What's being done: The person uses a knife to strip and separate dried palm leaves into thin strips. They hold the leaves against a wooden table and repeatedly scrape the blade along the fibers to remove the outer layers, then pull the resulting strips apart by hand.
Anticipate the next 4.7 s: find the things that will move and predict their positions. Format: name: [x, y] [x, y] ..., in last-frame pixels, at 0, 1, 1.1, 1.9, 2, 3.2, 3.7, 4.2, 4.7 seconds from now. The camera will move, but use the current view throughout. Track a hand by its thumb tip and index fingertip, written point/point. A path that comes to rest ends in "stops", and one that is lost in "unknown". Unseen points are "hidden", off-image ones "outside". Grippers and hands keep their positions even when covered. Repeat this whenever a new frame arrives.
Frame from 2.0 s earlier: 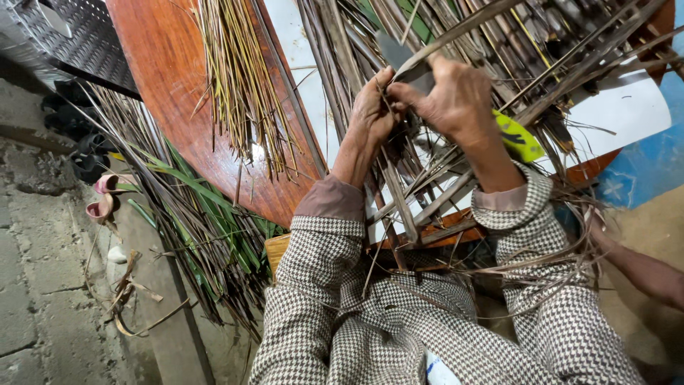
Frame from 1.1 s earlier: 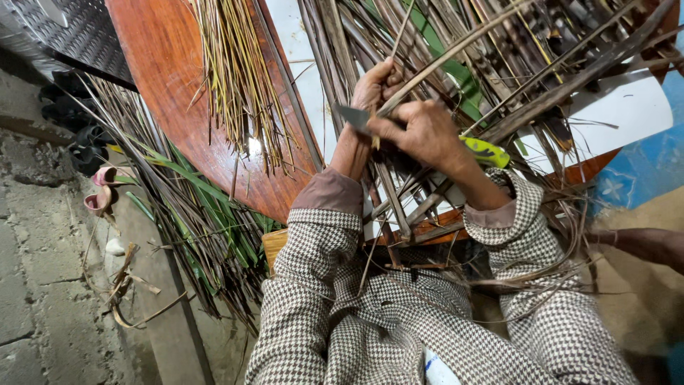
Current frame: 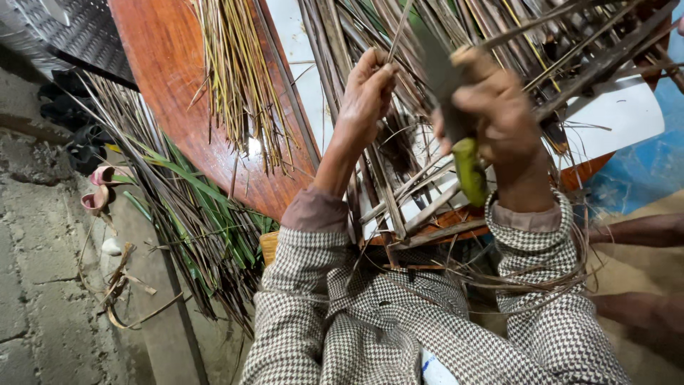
knife with yellow-green handle: [453, 112] [409, 145] [410, 145] [408, 163] [403, 163] [403, 155] [414, 133] [425, 126] [401, 157]
thin palm leaf midrib: [401, 30] [413, 45] [412, 46] [447, 66] [447, 69] [432, 61] [430, 56] [426, 59] [426, 45]
dried brown palm leaf blade: [529, 26] [546, 72] [541, 75] [577, 101] [577, 101] hidden hidden hidden hidden
left hand: [390, 66]/[392, 72] [381, 96]/[383, 91] [380, 95]/[384, 93] [373, 127]/[370, 132] [378, 130]/[371, 134] [373, 127]/[384, 126] [362, 133]/[365, 141] [362, 133]/[360, 150] [369, 112]/[371, 121]
right hand: [449, 94]/[447, 72] [391, 113]/[383, 84] [395, 112]/[382, 84] [393, 140]/[382, 117] [386, 140]/[377, 119] [385, 132]/[380, 118] [393, 110]/[388, 92] [415, 94]/[401, 64] [385, 126]/[377, 106]

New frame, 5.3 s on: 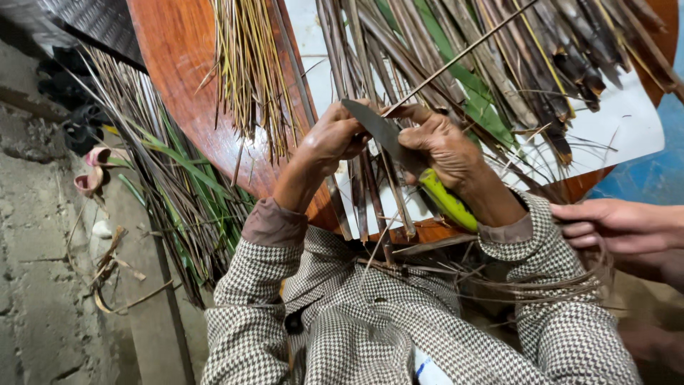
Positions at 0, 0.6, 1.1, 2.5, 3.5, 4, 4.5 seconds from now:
knife with yellow-green handle: [413, 163] [416, 147] [425, 146] [415, 173] [452, 118] [413, 171] [443, 130]
thin palm leaf midrib: [454, 60] [443, 69] [439, 69] [443, 74] [437, 81] [435, 78] [432, 83]
left hand: [374, 120]/[378, 125] [384, 126]/[388, 129] [377, 131]/[378, 138] [386, 140]/[372, 143] [372, 163]/[366, 172] [376, 143]/[378, 150] [342, 163]/[341, 174]
right hand: [398, 138]/[392, 114] [400, 117]/[398, 103] [412, 119]/[405, 103] [400, 149]/[387, 133] [447, 88]/[438, 73] [393, 145]/[382, 127] [434, 104]/[434, 90]

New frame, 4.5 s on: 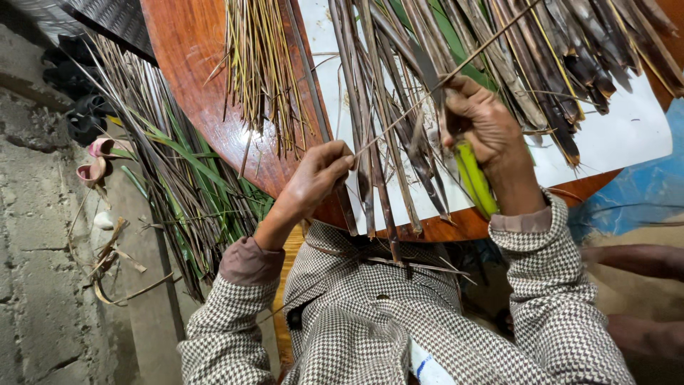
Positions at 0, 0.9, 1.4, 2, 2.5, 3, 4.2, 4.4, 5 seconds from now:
knife with yellow-green handle: [453, 128] [467, 193] [435, 172] [422, 101] [430, 99] [447, 90] [415, 127] stops
thin palm leaf midrib: [445, 80] [382, 44] [424, 52] [414, 43] [412, 60] [411, 77] [368, 33] [361, 35] [418, 76]
left hand: [351, 158]/[350, 170] [354, 88]/[357, 92] [379, 104]/[374, 107] [379, 92]/[372, 107] [366, 122]/[366, 134] [341, 167]/[341, 176] [344, 76]/[347, 91] [342, 73]/[344, 92] [389, 108]/[399, 110]
right hand: [445, 102]/[445, 87] [465, 158]/[463, 147] [428, 141]/[428, 131] [411, 76]/[409, 65] [421, 76]/[416, 62] [439, 62]/[434, 48] [402, 105]/[392, 92] stops

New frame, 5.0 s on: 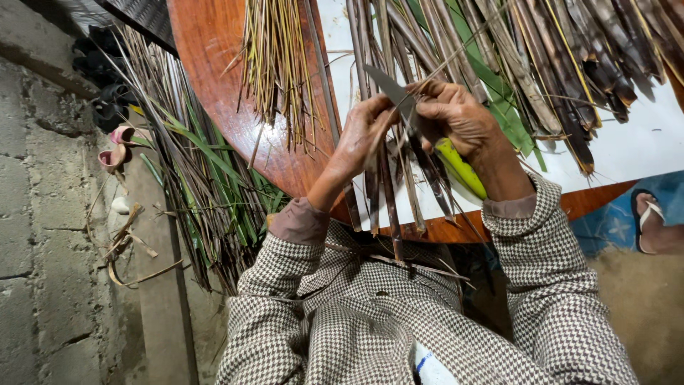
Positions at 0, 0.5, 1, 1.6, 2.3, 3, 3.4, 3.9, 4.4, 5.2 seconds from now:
knife with yellow-green handle: [430, 130] [445, 115] [463, 101] [468, 98] [450, 112] [448, 116] [459, 111] [445, 119] [436, 127] [462, 113]
thin palm leaf midrib: [433, 75] [431, 86] [442, 73] [434, 75] [428, 75] [420, 90] [404, 114] [386, 117] [393, 108] [362, 153]
left hand: [403, 106]/[412, 108] [371, 133]/[369, 150] [335, 160]/[337, 170] [294, 180]/[305, 174] [422, 89]/[423, 95] [399, 115]/[409, 106] [380, 138]/[385, 140] [369, 129]/[371, 129] [390, 126]/[392, 122] [347, 173]/[353, 167]
right hand: [416, 103]/[405, 87] [437, 92]/[433, 86] [461, 75]/[454, 67] [464, 70]/[464, 64] [443, 87]/[439, 75] [438, 95]/[433, 83] [450, 86]/[450, 76] [438, 90]/[427, 76] [425, 102]/[420, 93] [452, 86]/[449, 73]

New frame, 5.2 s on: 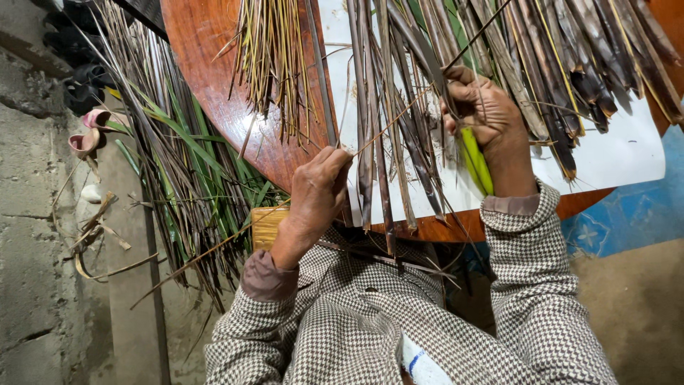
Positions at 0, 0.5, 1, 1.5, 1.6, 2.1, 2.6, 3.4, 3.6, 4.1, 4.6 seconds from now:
knife with yellow-green handle: [457, 115] [441, 123] [436, 126] [443, 120] [450, 114] [455, 110] [433, 129] [455, 119] [458, 119] [477, 103] [434, 135]
thin palm leaf midrib: [358, 150] [386, 108] [398, 103] [382, 123] [371, 133] [364, 138] [372, 129] [350, 154] [349, 156] [327, 163] [361, 143]
left hand: [342, 169]/[349, 163] [394, 111]/[392, 110] [404, 109]/[402, 106] [384, 133]/[387, 131] [375, 141]/[378, 131] [363, 144]/[359, 147] [398, 114]/[399, 115] [354, 153]/[352, 164] [353, 160]/[350, 167] [325, 168]/[326, 172] [373, 132]/[380, 132]
right hand: [449, 88]/[447, 75] [433, 85]/[426, 79] [422, 100]/[420, 91] [432, 94]/[429, 89] [442, 87]/[439, 74] [453, 79]/[446, 70] [422, 106]/[418, 94] [449, 91]/[439, 77] [454, 90]/[443, 71] [474, 77]/[469, 63] [420, 112]/[414, 100]

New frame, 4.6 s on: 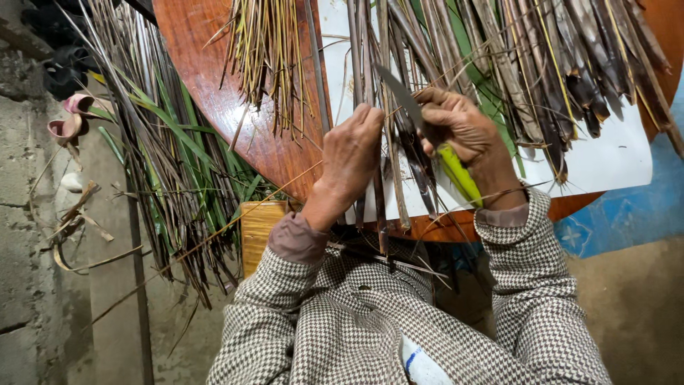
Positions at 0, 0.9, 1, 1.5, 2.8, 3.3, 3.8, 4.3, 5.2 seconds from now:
knife with yellow-green handle: [433, 134] [457, 118] [456, 119] [457, 115] [434, 133] [445, 126] [461, 123] [478, 111] [431, 140]
thin palm leaf midrib: [358, 139] [341, 170] [335, 176] [320, 178] [395, 120] [398, 123] [393, 130] [381, 132] [382, 127]
left hand: [371, 127]/[378, 128] [331, 173]/[342, 182] [335, 177]/[336, 187] [315, 184]/[313, 186] [400, 112]/[405, 121] [398, 121]/[401, 132] [390, 129]/[391, 144] [382, 129]/[376, 147] [388, 122]/[388, 131]
right hand: [420, 109]/[414, 96] [449, 96]/[445, 78] [451, 96]/[446, 80] [451, 92]/[450, 76] [427, 106]/[426, 91] [437, 101]/[433, 92] [452, 88]/[447, 78] [481, 73]/[476, 64] [426, 120]/[419, 104]

